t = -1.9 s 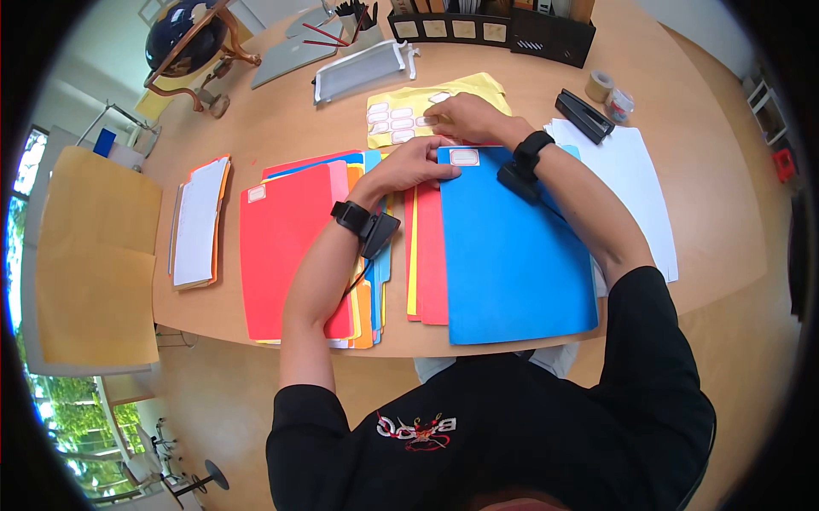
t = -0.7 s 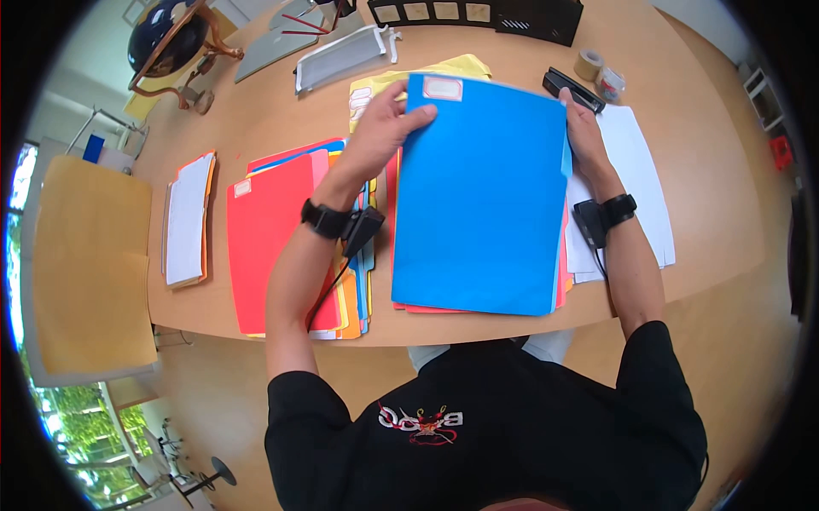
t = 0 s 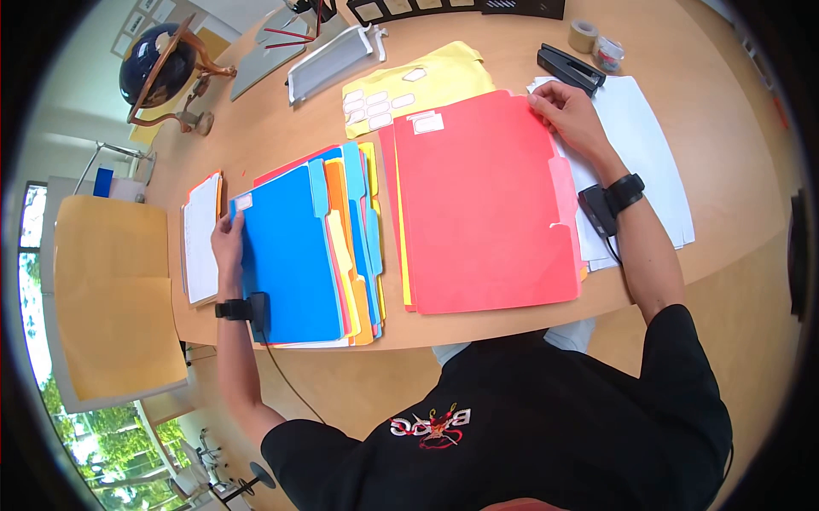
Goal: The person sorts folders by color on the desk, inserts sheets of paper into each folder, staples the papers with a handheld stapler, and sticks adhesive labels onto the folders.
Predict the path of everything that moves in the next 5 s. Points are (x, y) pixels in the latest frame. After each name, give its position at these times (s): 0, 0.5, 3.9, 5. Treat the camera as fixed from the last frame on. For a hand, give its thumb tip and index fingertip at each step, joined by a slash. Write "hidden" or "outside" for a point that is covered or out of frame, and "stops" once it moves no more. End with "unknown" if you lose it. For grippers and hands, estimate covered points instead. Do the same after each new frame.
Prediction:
blue folder: (289, 255) (259, 255) stops
red folder with label: (486, 207) (486, 207) (438, 207) (423, 211)
white paper sheets: (642, 166) (642, 166) (635, 79) (487, 203)
left hand: (242, 210)/(236, 213) (287, 167)/(270, 155) outside (369, 109)/(372, 113)
right hand: (532, 99)/(533, 105) (531, 100)/(533, 106) (709, 22)/(706, 23) (534, 113)/(542, 114)

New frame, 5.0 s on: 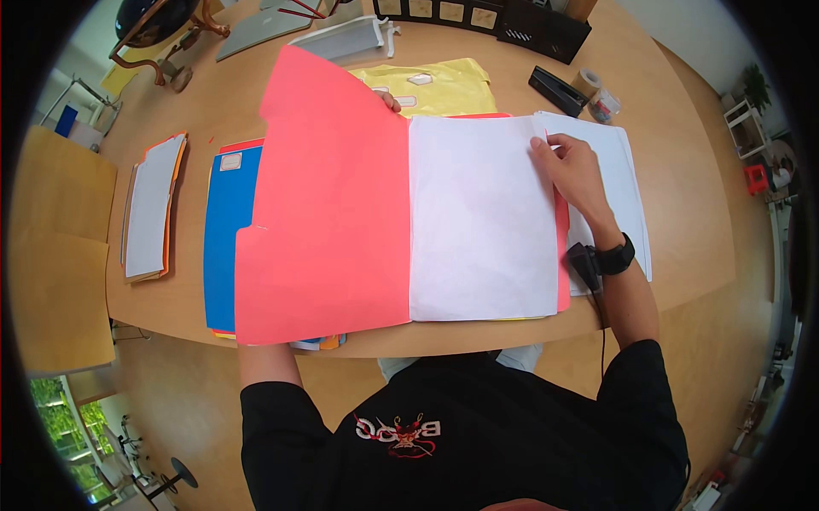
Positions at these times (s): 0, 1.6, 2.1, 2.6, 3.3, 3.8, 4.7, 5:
red folder with label: (404, 217) (423, 216) (426, 212) (420, 216) (502, 221) (504, 216) (487, 216) (476, 211)
left hand: (376, 99)/(377, 104) (375, 105)/(382, 109) (411, 58)/(426, 68) (440, 73)/(446, 91) (433, 136)/(434, 125) (433, 140)/(433, 126) (431, 125)/(427, 112) (422, 111)/(422, 102)
right hand: (539, 144)/(542, 146) (558, 105)/(571, 103) (517, 156)/(504, 132) (509, 174)/(493, 144) (531, 171)/(526, 147) (490, 57)/(477, 46) (450, 120)/(456, 112) (517, 123)/(526, 118)

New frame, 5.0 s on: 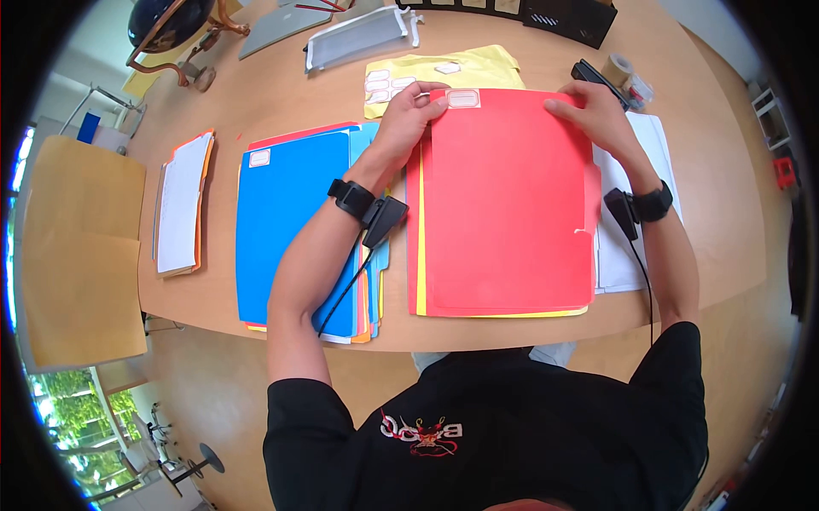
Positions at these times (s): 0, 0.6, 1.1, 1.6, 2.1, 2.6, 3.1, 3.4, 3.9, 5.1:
red folder with label: (509, 204) (519, 196) (290, 209) (267, 222) stops
red folder with label: hidden hidden (507, 214) (507, 214) (506, 214) (520, 206) (524, 217) (530, 209) (445, 221) (445, 220)
left hand: (451, 101)/(450, 92) (450, 75)/(441, 51) (217, 123)/(226, 112) (313, 139)/(310, 129) (459, 116)/(437, 96) (467, 114)/(462, 101) (478, 127)/(474, 114) (468, 113)/(474, 108) (414, 105)/(419, 106) (420, 111)/(426, 112)
right hand: (549, 111)/(558, 106) (587, 106)/(570, 117) (571, 116)/(565, 126) (568, 118)/(563, 129) (565, 123)/(562, 131) (588, 104)/(583, 101) (575, 119)/(571, 100) (573, 120)/(576, 96) (607, 117)/(618, 118) (651, 144)/(662, 143)

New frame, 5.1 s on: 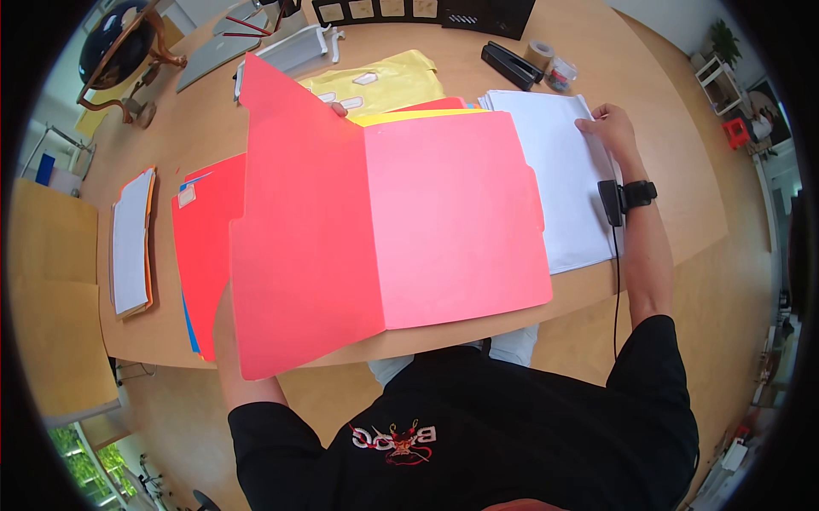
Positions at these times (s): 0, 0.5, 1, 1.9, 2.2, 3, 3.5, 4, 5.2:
red folder with label: (374, 227) (375, 227) (377, 226) (375, 227) (377, 226) (378, 225) (373, 221) (449, 219) (428, 202)
white paper sheets: (563, 179) (566, 159) (583, 98) (458, 215) (458, 218) (458, 218) (458, 218) hidden hidden
black stapler: (512, 65) (512, 65) (512, 65) (512, 65) (512, 65) (389, 73) (499, 60) (505, 75) (516, 75)
left hand: (339, 123)/(344, 124) (337, 123)/(343, 125) (320, 130)/(326, 131) (321, 128)/(327, 129) (335, 124)/(341, 125) (340, 108)/(347, 111) (351, 94)/(357, 98) (381, 125)/(374, 123) (357, 105)/(349, 99)
right hand: (580, 122)/(592, 120) (609, 92)/(614, 87) (652, 39)/(642, 32) (500, 133)/(504, 129) (511, 107)/(528, 87) (391, 78)/(397, 67) (493, 68)/(508, 55) (497, 60)/(510, 48) (467, 101)/(474, 87)

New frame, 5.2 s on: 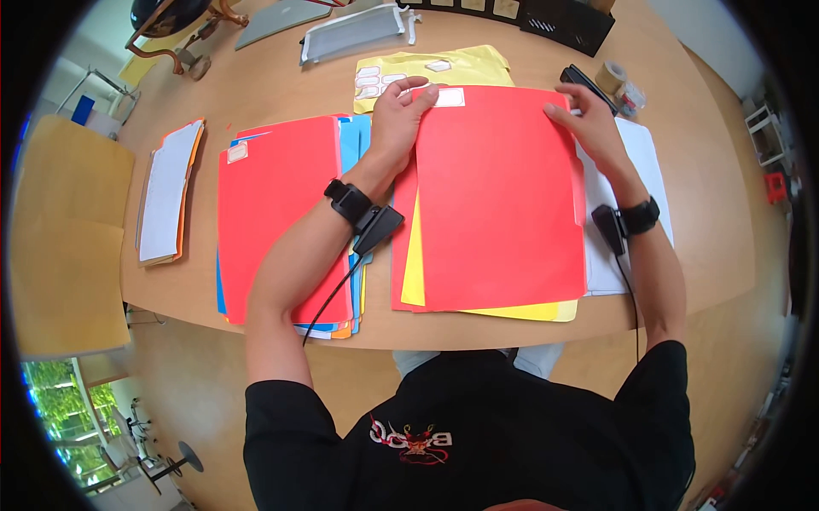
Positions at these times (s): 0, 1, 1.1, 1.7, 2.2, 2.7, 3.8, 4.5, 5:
red folder with label: (502, 202) (317, 194) (269, 199) (246, 224) stops
yellow folder: (413, 268) (413, 268) (413, 268) (413, 268) (498, 202) (498, 207) (510, 225) (493, 227) (404, 230)
left hand: (437, 91)/(428, 83) (213, 59)/(238, 49) (201, 102)/(220, 96) (396, 130)/(387, 122) (445, 105)/(444, 96) (441, 110)/(446, 89) (463, 124)/(464, 113) (426, 116)/(438, 116) (295, 251)/(303, 257)
right hand: (545, 109)/(551, 97) (563, 115)/(555, 124) (561, 115)/(554, 125) (556, 117)/(552, 126) (576, 106)/(570, 107) (576, 107)/(560, 104) (555, 122)/(556, 106) (582, 118)/(588, 114) (572, 133)/(591, 120)

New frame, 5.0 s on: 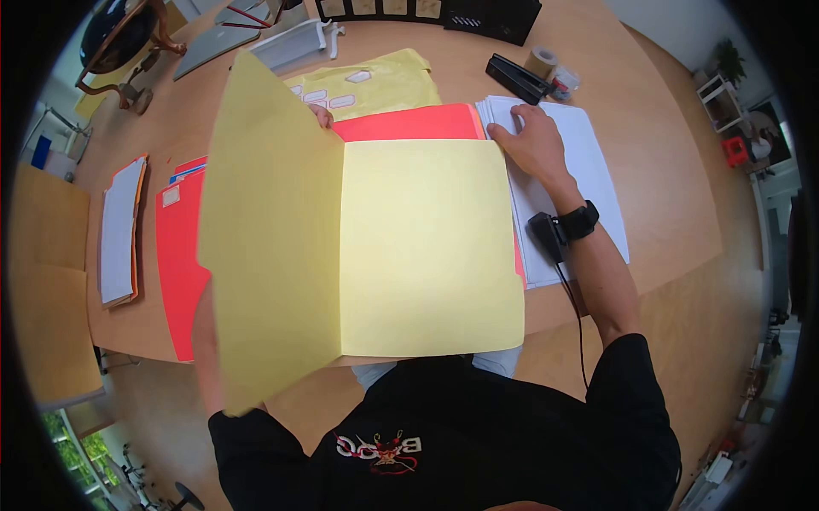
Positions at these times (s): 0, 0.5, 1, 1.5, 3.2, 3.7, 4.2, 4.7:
yellow folder: (342, 245) (349, 239) (351, 240) (350, 241) (350, 239) (354, 238) (355, 243) (440, 210)
white paper sheets: (569, 185) (556, 189) (596, 130) (418, 240) (424, 240) (424, 240) (424, 240) hidden
black stapler: (518, 78) (518, 78) (518, 78) (518, 78) (507, 74) (362, 82) (497, 61) (517, 80)
left hand: (231, 280)/(240, 286) (242, 245)/(251, 250) (259, 211)/(268, 215) (257, 185)/(266, 188) (311, 128)/(321, 133) (381, 20)/(385, 27) (337, 104)/(344, 111) (364, 118)/(364, 114)
right hand: (498, 126)/(519, 109) (586, 148)/(600, 148) (663, 90)/(656, 91) (488, 163)/(490, 165) (513, 86)/(520, 71) (358, 90)/(378, 82) (489, 73)/(502, 58) (513, 90)/(531, 73)

